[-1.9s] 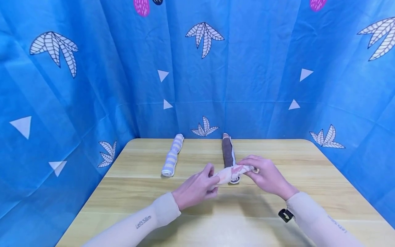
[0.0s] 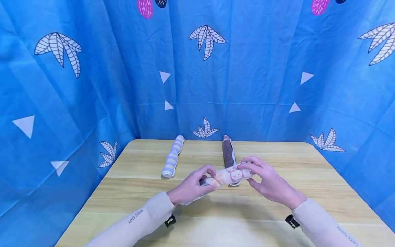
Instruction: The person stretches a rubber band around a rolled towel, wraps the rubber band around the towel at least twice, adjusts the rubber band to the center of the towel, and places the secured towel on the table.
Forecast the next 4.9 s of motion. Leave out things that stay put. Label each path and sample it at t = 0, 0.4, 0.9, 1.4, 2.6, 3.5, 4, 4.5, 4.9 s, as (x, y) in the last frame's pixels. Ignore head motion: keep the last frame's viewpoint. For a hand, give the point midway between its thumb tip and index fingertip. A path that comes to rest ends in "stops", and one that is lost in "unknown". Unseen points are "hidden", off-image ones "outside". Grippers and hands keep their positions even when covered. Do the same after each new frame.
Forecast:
right hand: (240, 175) (239, 174) (242, 169) (242, 169) (239, 171) (242, 171) stops

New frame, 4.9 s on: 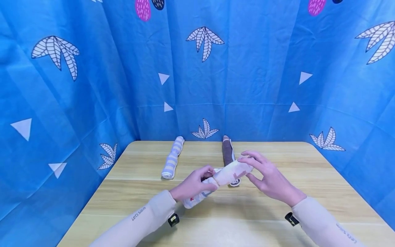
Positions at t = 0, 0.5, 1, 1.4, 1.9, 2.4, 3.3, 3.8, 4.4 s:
left hand: (216, 182) (217, 184) (215, 188) (209, 186) (211, 183) (212, 181) (218, 190) (213, 193) (213, 182)

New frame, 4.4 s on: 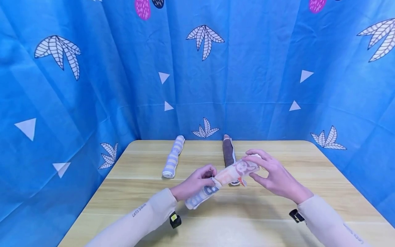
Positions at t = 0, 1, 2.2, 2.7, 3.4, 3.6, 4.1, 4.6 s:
rolled white cartoon-print towel: (219, 181) (221, 181) (216, 181) (205, 168) (196, 159) (195, 160) stops
thin yellow rubber band: (217, 183) (221, 183) (214, 184) (205, 171) hidden hidden hidden hidden
left hand: (213, 181) (219, 187) (213, 186) (203, 170) (194, 157) (193, 156) (189, 154) (190, 154)
right hand: (245, 169) (246, 168) (237, 158) (237, 159) (238, 165) (239, 166) (239, 168) (241, 170)

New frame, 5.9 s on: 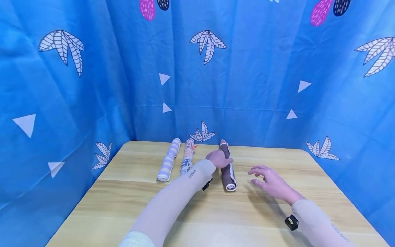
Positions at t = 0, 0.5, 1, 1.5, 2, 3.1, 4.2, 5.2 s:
rolled brown towel with white trim: (227, 165) (230, 165) (229, 163) (229, 159) (227, 167) (209, 188) (208, 190) (206, 189)
thin yellow rubber band: hidden hidden hidden hidden hidden hidden (254, 179) (246, 177)
left hand: (226, 159) (225, 155) (226, 160) (229, 155) (230, 156) (223, 178) (220, 183) (215, 183)
right hand: (248, 178) (250, 180) (252, 181) (252, 180) (253, 178) (257, 176) (253, 180) (242, 174)

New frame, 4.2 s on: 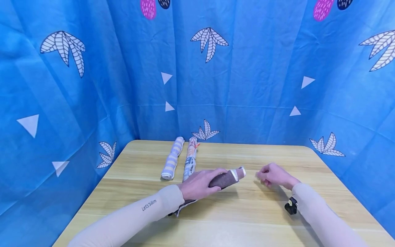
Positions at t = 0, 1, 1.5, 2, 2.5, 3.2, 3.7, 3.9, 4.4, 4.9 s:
rolled brown towel with white trim: (210, 187) (208, 187) (208, 185) (208, 183) (210, 184) (208, 188) (205, 185) (211, 202) (209, 198) (209, 198)
thin yellow rubber band: (257, 176) (249, 175) (244, 173) (241, 172) (233, 177) (228, 178) (232, 174) (234, 172) (238, 168) (247, 164)
left hand: (223, 181) (218, 181) (219, 179) (220, 177) (225, 179) (226, 180) (218, 168) (226, 182) (222, 174) (221, 172)
right hand: (256, 178) (244, 171) (238, 173) (236, 168) (223, 175) (222, 174) (227, 183) (236, 168) (236, 162) (240, 158)

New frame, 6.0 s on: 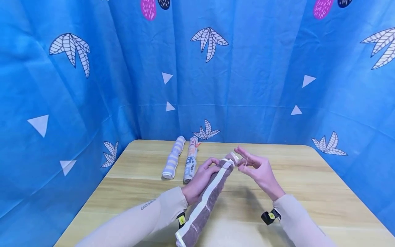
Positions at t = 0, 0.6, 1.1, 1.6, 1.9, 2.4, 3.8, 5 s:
rolled brown towel with white trim: (210, 195) (204, 204) (202, 206) (201, 207) (202, 206) (204, 197) (221, 193) (211, 190)
thin yellow rubber band: (245, 162) (224, 175) (225, 182) (224, 181) (225, 183) (222, 182) hidden hidden
left hand: (219, 168) (220, 180) (223, 186) (223, 187) (224, 189) (219, 185) (234, 192) (220, 188)
right hand: (236, 158) (222, 180) (226, 186) (226, 190) (226, 189) (225, 184) (234, 185) (228, 184)

